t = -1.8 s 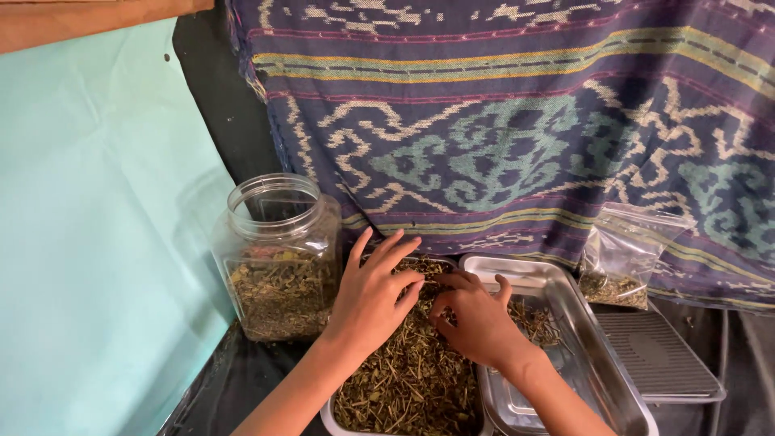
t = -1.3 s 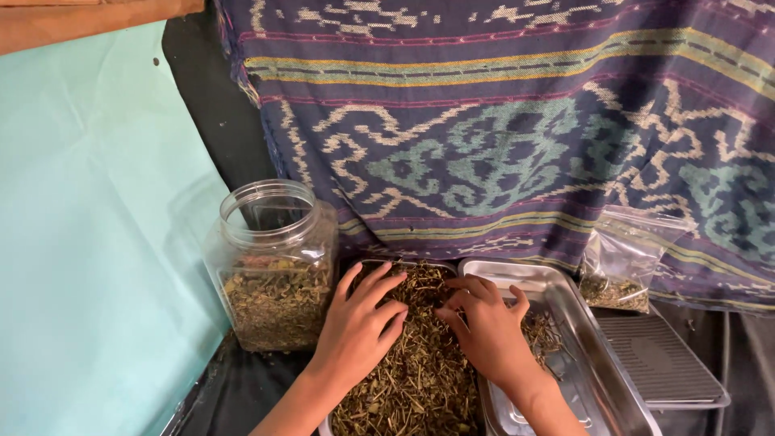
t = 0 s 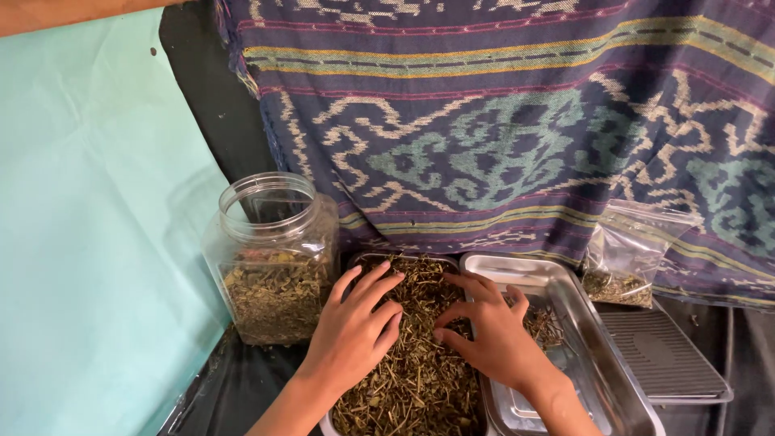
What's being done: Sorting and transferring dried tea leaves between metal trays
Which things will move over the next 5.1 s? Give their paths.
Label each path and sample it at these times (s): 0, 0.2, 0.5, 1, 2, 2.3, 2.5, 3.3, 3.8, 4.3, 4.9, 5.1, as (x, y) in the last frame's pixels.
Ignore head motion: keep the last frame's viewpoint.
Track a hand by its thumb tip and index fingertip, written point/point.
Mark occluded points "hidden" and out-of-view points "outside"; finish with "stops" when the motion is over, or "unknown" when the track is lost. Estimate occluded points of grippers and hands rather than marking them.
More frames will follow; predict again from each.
thin dried tea stem: hidden hidden hidden hidden hidden hidden hidden (417, 320) (466, 300) (500, 296) hidden hidden
thin dried tea stem: hidden hidden hidden hidden hidden hidden hidden hidden hidden hidden (408, 314) (424, 317)
left hand: (400, 318)/(399, 313) (398, 316)/(399, 313) (402, 320)/(403, 317) (417, 330)/(415, 327) (407, 302)/(409, 276) (370, 316)/(385, 303) (388, 308)/(390, 303) (406, 325)/(404, 318) (403, 324)/(400, 317) (404, 324)/(399, 317) (411, 321)/(405, 315) (417, 326)/(408, 285)
right hand: (436, 333)/(436, 336) (434, 330)/(433, 326) (425, 336)/(428, 333) (425, 330)/(424, 331) (432, 325)/(429, 323) (429, 330)/(429, 328) (430, 331)/(429, 329) (429, 325)/(426, 326) (468, 304)/(461, 306) (512, 299)/(510, 298) (423, 335)/(416, 313) (434, 321)/(434, 318)

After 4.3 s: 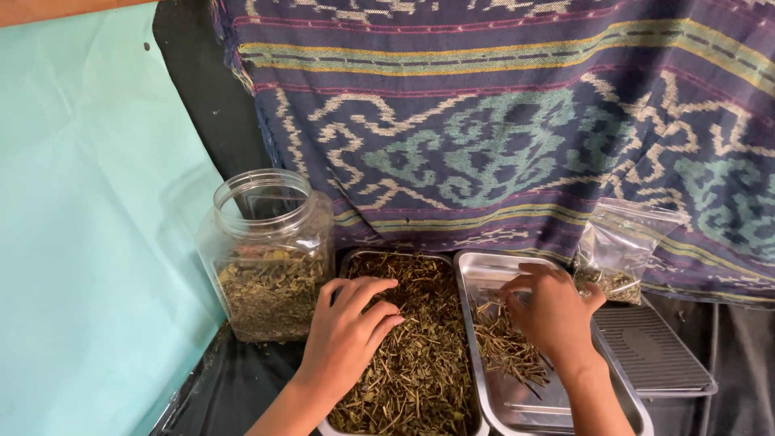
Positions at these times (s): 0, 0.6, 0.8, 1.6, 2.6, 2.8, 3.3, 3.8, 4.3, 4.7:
thin dried tea stem: hidden (402, 309) (418, 312) hidden hidden hidden hidden hidden hidden hidden
left hand: (398, 320)/(393, 312) (406, 316)/(400, 311) (411, 321)/(403, 281) (385, 307)/(393, 297) (381, 305)/(382, 293) (377, 303)/(381, 289) (377, 302)/(380, 288) (376, 302)/(379, 289) (391, 315)/(393, 303) (403, 330)/(407, 320)
right hand: (505, 295)/(503, 294) (418, 331)/(410, 308) (428, 316)/(428, 313) (433, 276)/(423, 268) (404, 272)/(414, 284) (408, 287)/(419, 299) (377, 292)/(364, 267) (379, 298)/(377, 283) (431, 305)/(407, 284) (430, 321)/(421, 311)

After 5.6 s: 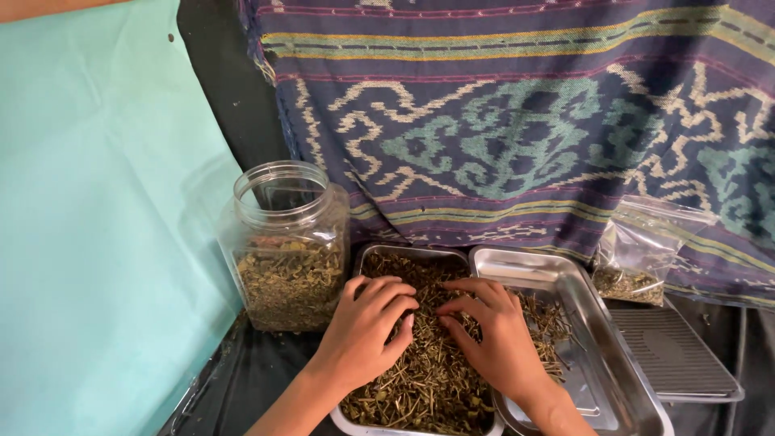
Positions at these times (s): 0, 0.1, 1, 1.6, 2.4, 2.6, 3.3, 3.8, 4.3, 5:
left hand: (412, 318)/(415, 307) (412, 316)/(414, 303) (414, 321)/(417, 314) (410, 320)/(417, 310) (414, 318)/(413, 318) (408, 318)/(409, 317) (424, 326)/(421, 313) (428, 332)/(427, 323) (439, 347)/(435, 311) (411, 301)/(409, 290)
right hand: (444, 319)/(440, 312) (444, 316)/(440, 308) (455, 307)/(455, 308) (511, 292)/(512, 290) (468, 311)/(462, 305) (515, 298)/(517, 300) (449, 323)/(443, 317) (435, 328)/(433, 324) (440, 324)/(436, 318) (451, 312)/(449, 313)

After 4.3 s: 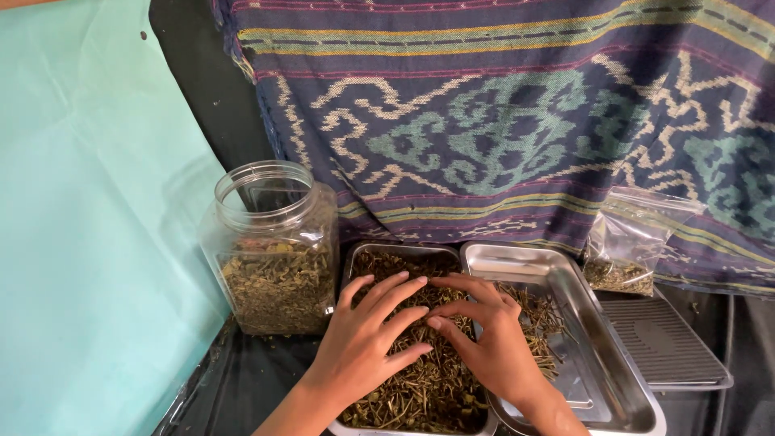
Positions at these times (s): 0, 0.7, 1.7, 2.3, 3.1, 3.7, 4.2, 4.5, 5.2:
left hand: (431, 345)/(427, 309) (402, 300)/(399, 289) (400, 293)/(402, 275) (421, 328)/(417, 323) (402, 314)/(401, 312) (399, 312)/(396, 309) (403, 322)/(407, 317) (409, 322)/(411, 312) (409, 323)/(410, 316)
right hand: (431, 322)/(428, 317) (443, 310)/(441, 311) (443, 326)/(436, 317) (426, 330)/(426, 321) (453, 305)/(450, 299) (512, 275)/(519, 271) (452, 318)/(441, 301) (451, 314)/(446, 307) (431, 327)/(425, 313)

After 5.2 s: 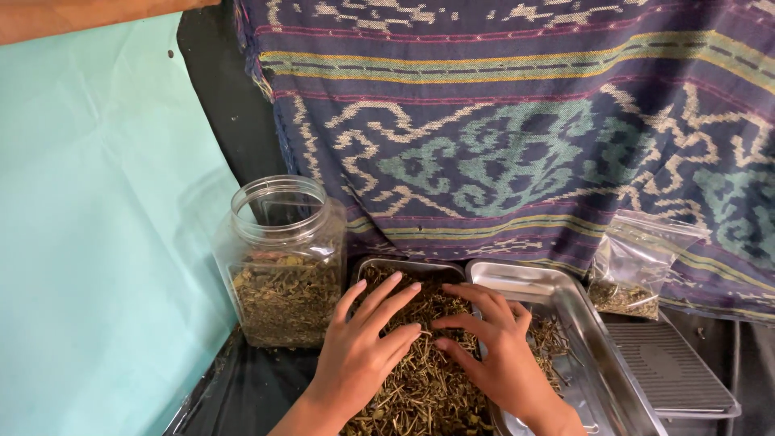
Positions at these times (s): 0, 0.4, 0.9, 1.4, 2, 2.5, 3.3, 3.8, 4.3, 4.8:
thin dried tea stem: hidden hidden hidden hidden hidden (434, 341) (443, 327) (506, 291) hidden hidden
right hand: (437, 344)/(432, 329) (476, 316)/(477, 310) (443, 346)/(434, 329) (437, 350)/(440, 346) (440, 346)/(441, 341) (444, 342)/(442, 340) (451, 333)/(451, 329) (512, 303)/(515, 303) (519, 310)/(520, 308) (454, 333)/(452, 321)

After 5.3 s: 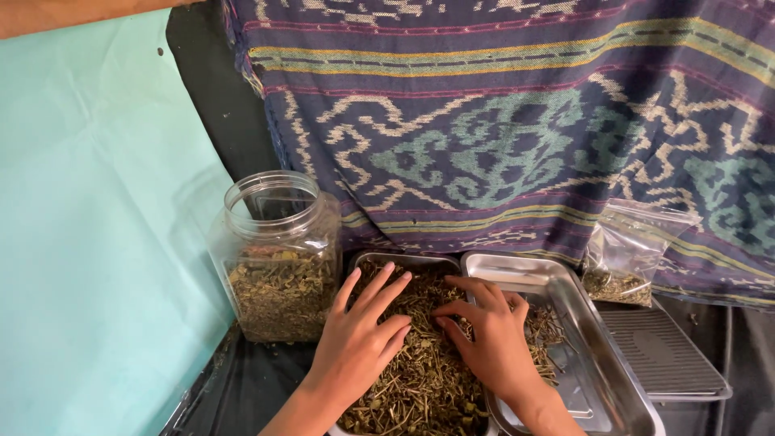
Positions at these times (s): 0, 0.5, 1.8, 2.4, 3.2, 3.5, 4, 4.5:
thin dried tea stem: hidden hidden hidden hidden hidden hidden (417, 333) (485, 314)
left hand: (409, 329)/(407, 325) (413, 334)/(401, 332) (389, 331)/(385, 326) (389, 333)/(382, 335) (399, 336)/(395, 332) (400, 339)/(394, 338) (411, 336)/(407, 336) (400, 331)/(400, 333)
right hand: (444, 322)/(436, 315) (471, 299)/(470, 292) (436, 326)/(434, 325) (432, 332)/(425, 324) (464, 308)/(465, 299) (493, 300)/(498, 304) (424, 341)/(423, 334) (498, 298)/(511, 308)

